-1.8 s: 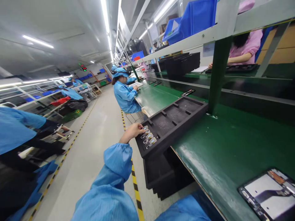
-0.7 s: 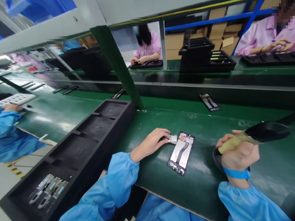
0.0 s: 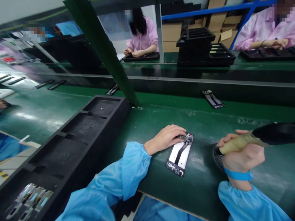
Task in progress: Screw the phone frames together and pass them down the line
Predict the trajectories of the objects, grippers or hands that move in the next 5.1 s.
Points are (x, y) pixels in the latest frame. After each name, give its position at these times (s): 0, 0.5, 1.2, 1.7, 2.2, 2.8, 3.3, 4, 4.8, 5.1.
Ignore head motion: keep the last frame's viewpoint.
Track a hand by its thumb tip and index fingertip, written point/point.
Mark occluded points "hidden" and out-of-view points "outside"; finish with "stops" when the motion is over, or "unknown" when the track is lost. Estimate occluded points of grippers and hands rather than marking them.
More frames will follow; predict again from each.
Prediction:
phone frame with black ribbon cable: (180, 154) (180, 153) (194, 177) (197, 179) (197, 179) (197, 180) stops
small metal cover plate: (185, 138) (187, 138) (199, 156) (201, 158) stops
tape-wrapped electric screwdriver: (253, 138) (253, 138) (254, 136) (247, 142) (239, 141) (263, 137) (264, 138) (245, 141) (225, 144) (270, 143)
left hand: (184, 141)/(186, 136) (184, 140)/(188, 137) (196, 160)/(197, 155) (198, 163)/(201, 158) (198, 162)/(201, 157) (199, 163)/(201, 158) (185, 140)/(189, 140) (187, 142)/(190, 142) stops
right hand: (257, 144)/(237, 133) (257, 144)/(237, 134) (258, 142)/(237, 134) (253, 148)/(229, 135) (243, 151)/(223, 136) (274, 145)/(244, 135) (271, 145)/(243, 135) unknown

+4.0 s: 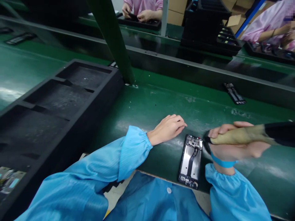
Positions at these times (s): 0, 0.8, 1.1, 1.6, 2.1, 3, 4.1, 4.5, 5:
phone frame with black ribbon cable: (191, 161) (191, 161) (191, 161) (191, 161) (191, 161) (191, 161) (205, 94) (214, 82) (271, 80)
tape-wrapped electric screwdriver: (247, 129) (230, 130) (267, 132) (261, 128) (260, 142) (231, 133) (248, 124) (249, 125) (235, 104)
left hand: (184, 127)/(186, 127) (184, 128)/(186, 128) (183, 127)/(186, 128) (183, 127)/(186, 128) (184, 128)/(186, 128) (183, 128)/(186, 128) (192, 107)/(194, 106) (194, 102)/(197, 98) (195, 121)/(199, 116)

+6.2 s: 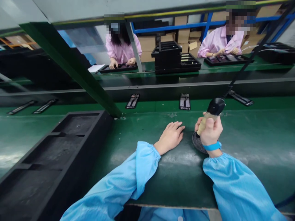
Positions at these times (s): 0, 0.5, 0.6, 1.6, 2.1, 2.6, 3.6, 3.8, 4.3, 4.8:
phone frame with black ribbon cable: (133, 101) (133, 101) (133, 101) (148, 105) (170, 150) (172, 159) stops
left hand: (182, 134)/(184, 128) (182, 134)/(184, 128) (182, 134)/(185, 128) (149, 113)/(150, 109) (170, 143)/(169, 138) (169, 138)/(169, 136) (171, 138)/(169, 140) (170, 138)/(169, 140) (173, 139)/(172, 138) (172, 135)/(172, 137)

